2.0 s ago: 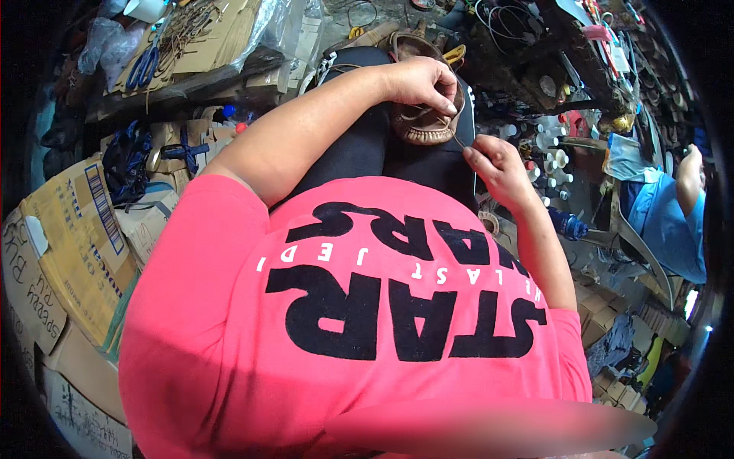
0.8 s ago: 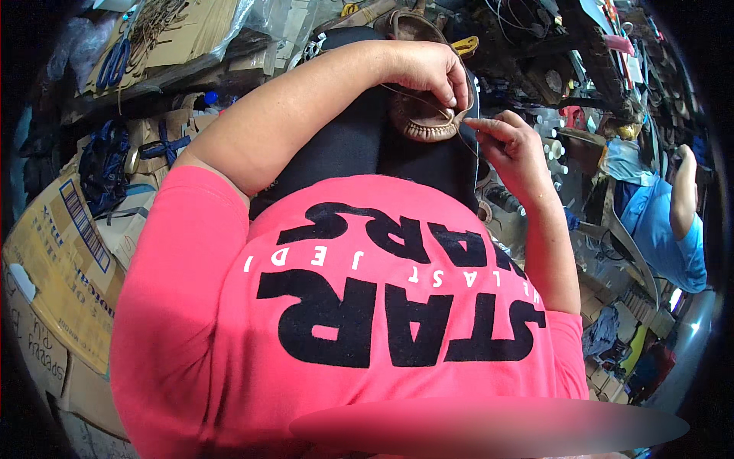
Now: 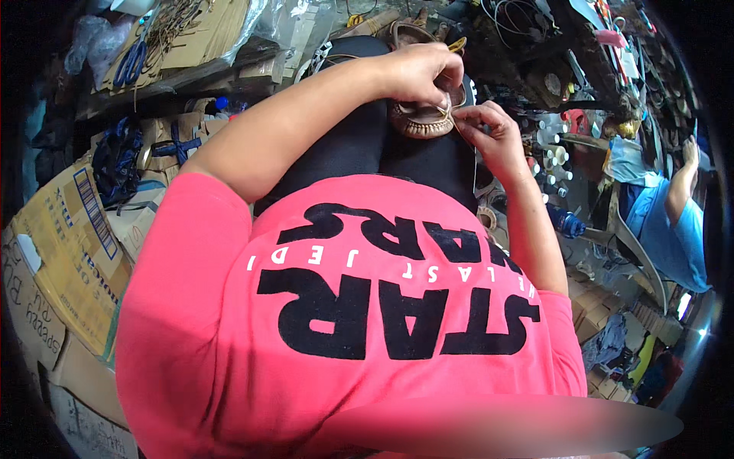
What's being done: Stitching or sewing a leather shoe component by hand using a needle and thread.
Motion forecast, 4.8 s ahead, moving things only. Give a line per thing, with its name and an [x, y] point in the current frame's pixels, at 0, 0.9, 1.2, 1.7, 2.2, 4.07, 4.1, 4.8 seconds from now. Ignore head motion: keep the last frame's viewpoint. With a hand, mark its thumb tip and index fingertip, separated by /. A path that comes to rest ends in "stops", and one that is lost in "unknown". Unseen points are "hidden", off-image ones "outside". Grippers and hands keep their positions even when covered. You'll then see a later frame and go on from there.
left hand: [438, 93]/[455, 85] [413, 105]/[424, 102] [413, 108]/[424, 106] [424, 99]/[436, 103] [420, 116]/[431, 108] [422, 109]/[424, 106] [422, 110]/[426, 107] [397, 102]/[397, 98]
right hand: [462, 127]/[456, 115] [477, 131]/[453, 115] [473, 133]/[452, 115] [471, 132]/[448, 112] [457, 133]/[448, 115] [465, 122]/[459, 116] [461, 124]/[453, 118] [604, 113]/[592, 100]

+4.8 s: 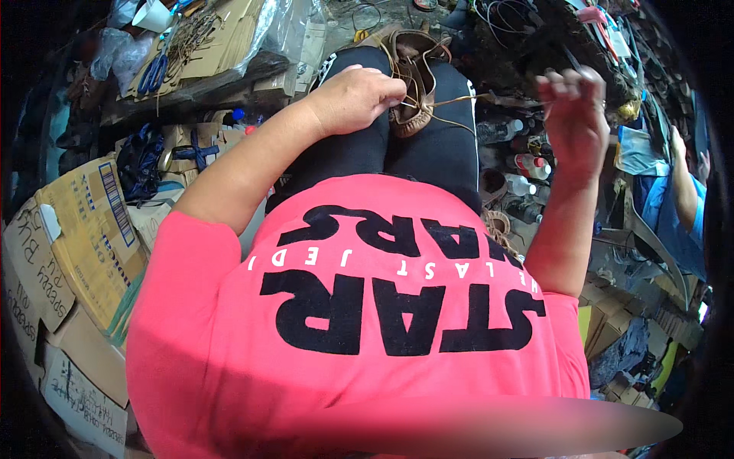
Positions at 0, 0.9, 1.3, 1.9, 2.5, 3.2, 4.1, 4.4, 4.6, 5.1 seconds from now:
brown leather moccasin: [413, 83] [411, 78] [411, 78] [414, 87] [414, 86] [413, 87] [413, 84] [413, 84] [413, 84] [408, 57]
tan stitching thread: [434, 106] [435, 108] [420, 102] [443, 108] [435, 113] [429, 112] [440, 113] [440, 111] [441, 110] [368, 69]
metal sewing needle: hidden hidden hidden [449, 100] [439, 112] hidden hidden hidden hidden hidden
left hand: [393, 102]/[393, 99] [402, 110]/[401, 125] [95, 95]/[91, 95] [428, 101]/[433, 90] [421, 109]/[436, 108] [420, 105]/[431, 101] [324, 2]/[314, 35] [298, 13]/[310, 33] [316, 11]/[319, 18] [370, 30]/[359, 28]
right hand: [590, 85]/[575, 74] [493, 125]/[469, 123] [597, 211]/[595, 205] [470, 105]/[459, 95] [452, 124]/[445, 113] [451, 118]/[441, 114] [507, 169]/[519, 182] [519, 178]/[512, 181] [548, 143]/[557, 125] [445, 102]/[458, 88]

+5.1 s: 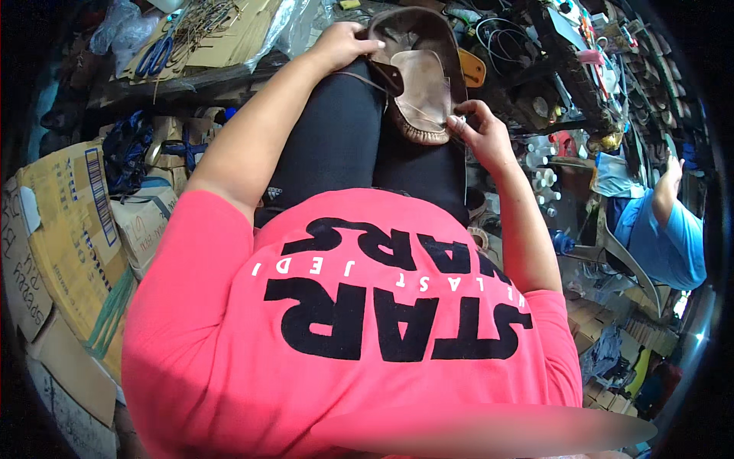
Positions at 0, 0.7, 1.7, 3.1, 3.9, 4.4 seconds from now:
brown leather moccasin: [417, 78] [435, 100] [421, 110] [428, 112] stops
tan stitching thread: [373, 84] [373, 84] [446, 143] [450, 138] [433, 133] [439, 135]
metal sewing needle: hidden hidden [472, 147] [456, 137] [449, 136] [445, 135]
left hand: [382, 46]/[370, 42] [402, 71]/[391, 52] [442, 124]/[442, 120] [437, 135]/[452, 133] [400, 124]/[411, 121] [410, 121]/[422, 120]
right hand: [446, 124]/[457, 112] [444, 140]/[455, 147] [484, 165]/[484, 164] [472, 150]/[459, 138] [459, 164]/[446, 140] [468, 148]/[451, 135]

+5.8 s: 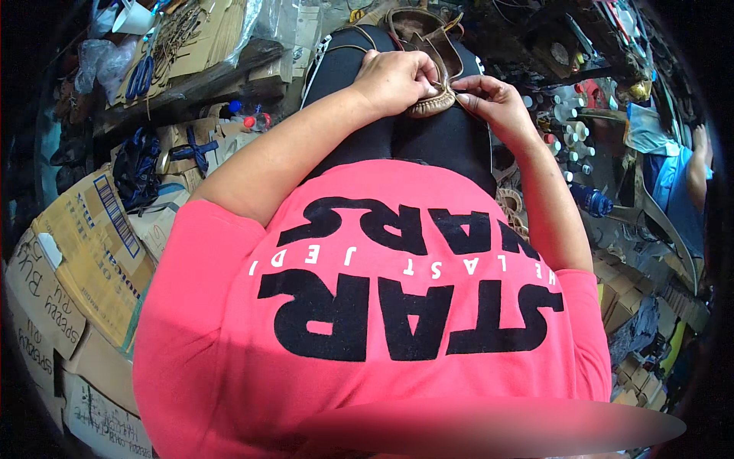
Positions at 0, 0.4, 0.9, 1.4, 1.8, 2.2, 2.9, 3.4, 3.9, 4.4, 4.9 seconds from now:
tan stitching thread: [445, 91] [451, 91] [463, 90] [443, 78] [444, 87] [444, 87] [460, 90] [453, 86] [448, 87] [440, 92] [445, 90]
metal sewing needle: [452, 90] [461, 90] hidden hidden hidden hidden [474, 82] [460, 84] [456, 89] hidden hidden
left hand: [427, 88]/[427, 80] [421, 76]/[423, 73] [433, 88]/[434, 85] [422, 87]/[424, 86] [300, 41]/[302, 42] [313, 74]/[316, 62] [440, 75]/[451, 66] [443, 82]/[444, 73] [441, 86]/[449, 81] [433, 95]/[442, 81] outside/[352, 26]
right hand: [458, 98]/[452, 86] [467, 99]/[468, 95] [505, 84]/[508, 80] [469, 98]/[467, 95] [541, 102]/[537, 102] [502, 123]/[496, 116] [488, 92]/[485, 80] [478, 93]/[470, 84] [469, 101]/[464, 91] [460, 99]/[450, 92] [568, 129]/[558, 119]

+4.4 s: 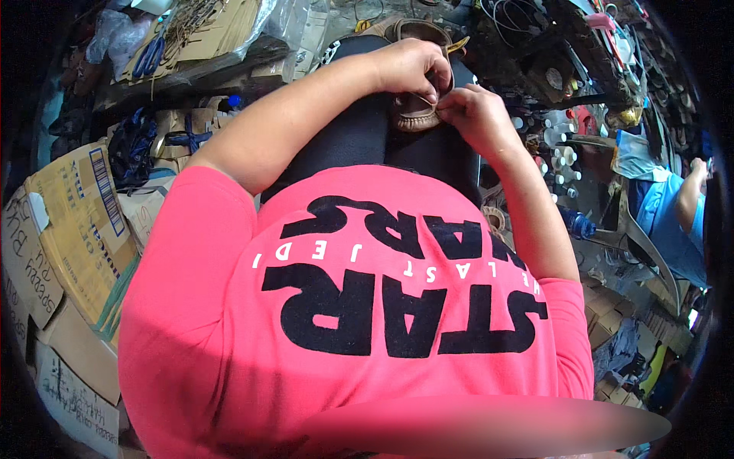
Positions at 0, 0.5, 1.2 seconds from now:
left hand: [426, 106]/[436, 94] [332, 2]/[356, 33] [374, 7]/outside
right hand: [451, 112]/[442, 105] [554, 147]/[546, 138] [524, 104]/[533, 72]

